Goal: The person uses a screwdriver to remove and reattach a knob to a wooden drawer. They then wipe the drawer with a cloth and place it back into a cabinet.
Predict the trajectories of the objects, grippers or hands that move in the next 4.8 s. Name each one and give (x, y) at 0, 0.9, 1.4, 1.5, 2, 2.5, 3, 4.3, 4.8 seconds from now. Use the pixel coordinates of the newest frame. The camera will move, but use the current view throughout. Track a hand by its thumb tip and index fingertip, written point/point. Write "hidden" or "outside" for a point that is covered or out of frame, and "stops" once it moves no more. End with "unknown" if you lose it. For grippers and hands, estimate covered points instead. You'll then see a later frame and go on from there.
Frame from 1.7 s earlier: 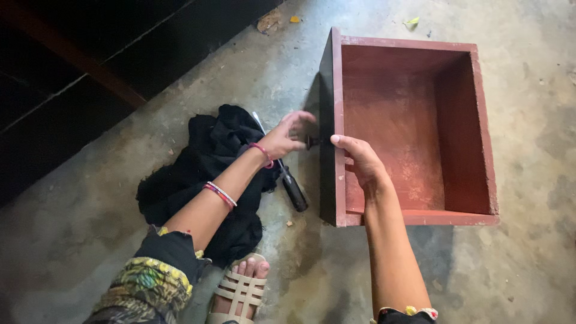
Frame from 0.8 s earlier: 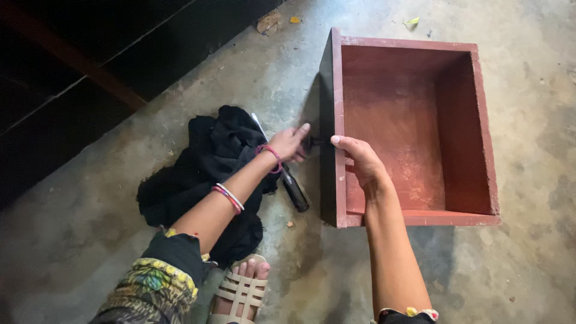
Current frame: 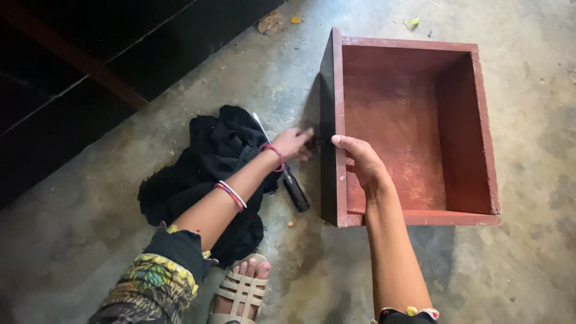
dark metal drawer knob: (314, 142) (315, 143) (319, 143) (316, 143) (316, 143) (317, 144) (316, 144) (325, 141) (324, 117)
black-handled screwdriver: (284, 169) (284, 169) (284, 169) (284, 169) (284, 169) (284, 169) (284, 169) (286, 166) (396, 138)
left hand: (311, 133)/(309, 135) (316, 132)/(314, 133) (316, 136)/(316, 125) (312, 132)/(310, 139) (312, 142)/(314, 127) (310, 132)/(308, 128) (309, 134)/(307, 144) (284, 159)/(287, 163) (353, 162)/(304, 105)
right hand: (339, 140)/(334, 143) (338, 140)/(333, 145) (337, 142)/(332, 145) (337, 140)/(336, 147) (337, 141)/(332, 146) (338, 142)/(332, 144) (336, 142)/(332, 144) (315, 168)/(325, 150) (376, 161)/(377, 150)

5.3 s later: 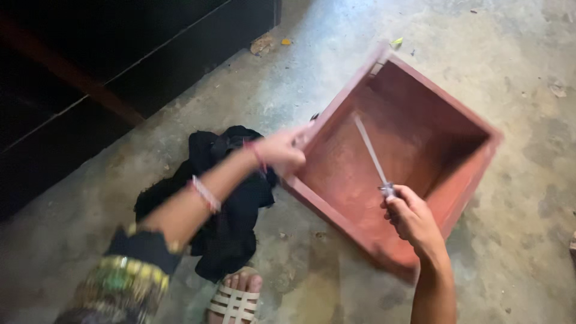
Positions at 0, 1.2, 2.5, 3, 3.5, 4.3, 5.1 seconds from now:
red-brown wooden drawer: (392, 157) (390, 125) stops
black-handled screwdriver: (383, 180) (371, 159) (370, 153) (372, 151) (371, 151) (371, 149) (370, 145)
left hand: (299, 161)/(312, 122) (363, 151)/(365, 146) (363, 147)/(364, 144) (363, 144)/(371, 142) (362, 143)/(371, 142) (360, 143)/(371, 141) (362, 138)/(372, 136)
right hand: (390, 200)/(385, 194) (385, 171)/(372, 174) (367, 172)/(388, 163) (369, 164)/(384, 162) (367, 167)/(383, 163) (368, 164)/(382, 163) (367, 160)/(382, 157)

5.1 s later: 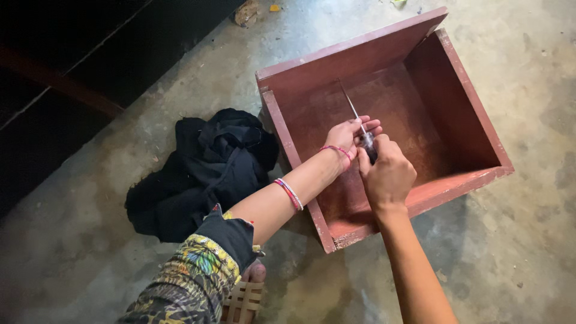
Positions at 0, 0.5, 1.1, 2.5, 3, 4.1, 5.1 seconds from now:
red-brown wooden drawer: (381, 129) (381, 129) (381, 129) (381, 129) (381, 129) (380, 126) (414, 247)
black-handled screwdriver: (364, 131) (363, 131) (363, 130) (357, 133) (359, 131) (342, 132) (386, 202)
left hand: (355, 120)/(366, 119) (347, 66)/(327, 27) (324, 64)/(323, 59) (324, 62)/(323, 59) (321, 61)/(323, 56) (322, 60)/(324, 47) (349, 210)/(380, 191)
right hand: (359, 148)/(376, 146) (361, 147)/(377, 144) (360, 146)/(376, 140) (356, 141)/(364, 146) (353, 136)/(369, 144) (354, 127)/(335, 143) (381, 210)/(394, 197)

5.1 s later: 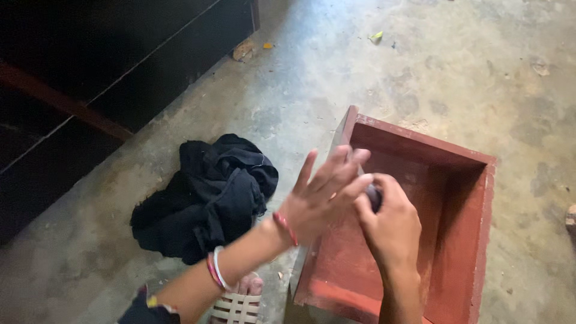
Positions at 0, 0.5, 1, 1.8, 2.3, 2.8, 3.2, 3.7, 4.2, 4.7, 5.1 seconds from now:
black-handled screwdriver: (364, 184) (292, 148) (289, 139) (318, 154) (302, 143) (285, 125) (254, 77) (254, 80) (266, 85) (236, 109) (242, 100)
left hand: (335, 197)/(356, 173) (302, 144)/(298, 140) (295, 128)/(298, 142) (314, 128)/(316, 136) (303, 124)/(312, 134) (297, 122)/(297, 114) (275, 89)/(275, 88) (272, 90)/(272, 89) (284, 96)/(284, 95) (257, 120)/(256, 116) (263, 115)/(261, 109)
right hand: (362, 193)/(372, 182) (396, 125)/(400, 128) (395, 125)/(399, 129) (396, 125)/(400, 130) (396, 125)/(401, 129) (392, 126)/(396, 132) (392, 128)/(397, 131) (391, 128)/(396, 134) (392, 130)/(395, 135) (371, 131)/(376, 136) (367, 130)/(373, 133)

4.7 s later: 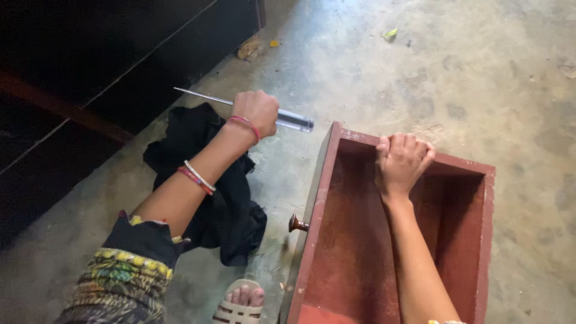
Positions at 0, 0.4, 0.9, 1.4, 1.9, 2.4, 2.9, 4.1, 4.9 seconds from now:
red-brown wooden drawer: (392, 239) (392, 239) (392, 239) (392, 239) (392, 239) (392, 239) (392, 239) (392, 239) (377, 177)
dark metal drawer knob: (297, 224) (297, 224) (297, 224) (297, 224) (297, 224) (297, 224) (297, 224) (297, 224) (301, 212)
black-handled screwdriver: (249, 109) (256, 100) (267, 103) (280, 105) (280, 99) (286, 96) (278, 96) (269, 99) (264, 176)
left hand: (270, 120)/(269, 117) (276, 116)/(275, 109) (284, 114)/(283, 113) (293, 116)/(294, 115) (291, 110)/(293, 108) (299, 109)/(301, 106) (292, 109)/(294, 105) (288, 112)/(288, 110) (295, 165)/(280, 160)
right hand: (386, 137)/(391, 142) (382, 135)/(388, 139) (386, 137)/(393, 142) (399, 140)/(402, 148) (396, 140)/(402, 148) (396, 141)/(402, 148) (397, 140)/(404, 146) (406, 144)/(412, 150) (315, 89)/(321, 87)

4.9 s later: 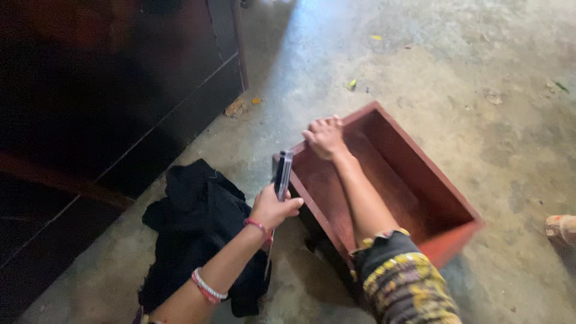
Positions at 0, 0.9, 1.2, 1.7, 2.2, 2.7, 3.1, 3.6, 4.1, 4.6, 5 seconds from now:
red-brown wooden drawer: (373, 200) (377, 196) (377, 196) (377, 196) (377, 196) (377, 196) (377, 196) (352, 196) (366, 184) (376, 198) (376, 201)
dark metal drawer knob: (311, 243) (317, 239) (317, 239) (317, 239) (317, 239) (317, 239) (317, 239) (317, 239) (317, 239) (331, 242) (337, 259)
black-handled screwdriver: (275, 214) (309, 259) stops
black cloth: (203, 236) (203, 236) (215, 231) (339, 154) (339, 171) (383, 178) (324, 130) (368, 132) (506, 236) (500, 277) (500, 277)
left hand: (300, 200)/(286, 198) (272, 237)/(264, 212) (228, 245)/(218, 217) (285, 207)/(266, 176) (321, 193)/(276, 180) (301, 193)/(283, 191) (304, 198)/(294, 205) (288, 192)/(268, 193) (303, 185)/(270, 166) (294, 189)/(294, 147) (291, 196)/(281, 150)
right hand: (305, 132)/(310, 130) (328, 248)/(320, 225) (292, 247)/(281, 218) (360, 156)/(365, 115) (323, 210)/(310, 177) (373, 199)/(365, 173) (303, 158)/(280, 138) (360, 155)/(360, 122) (501, 219)/(498, 209) (428, 241)/(427, 235) (448, 236)/(443, 239)

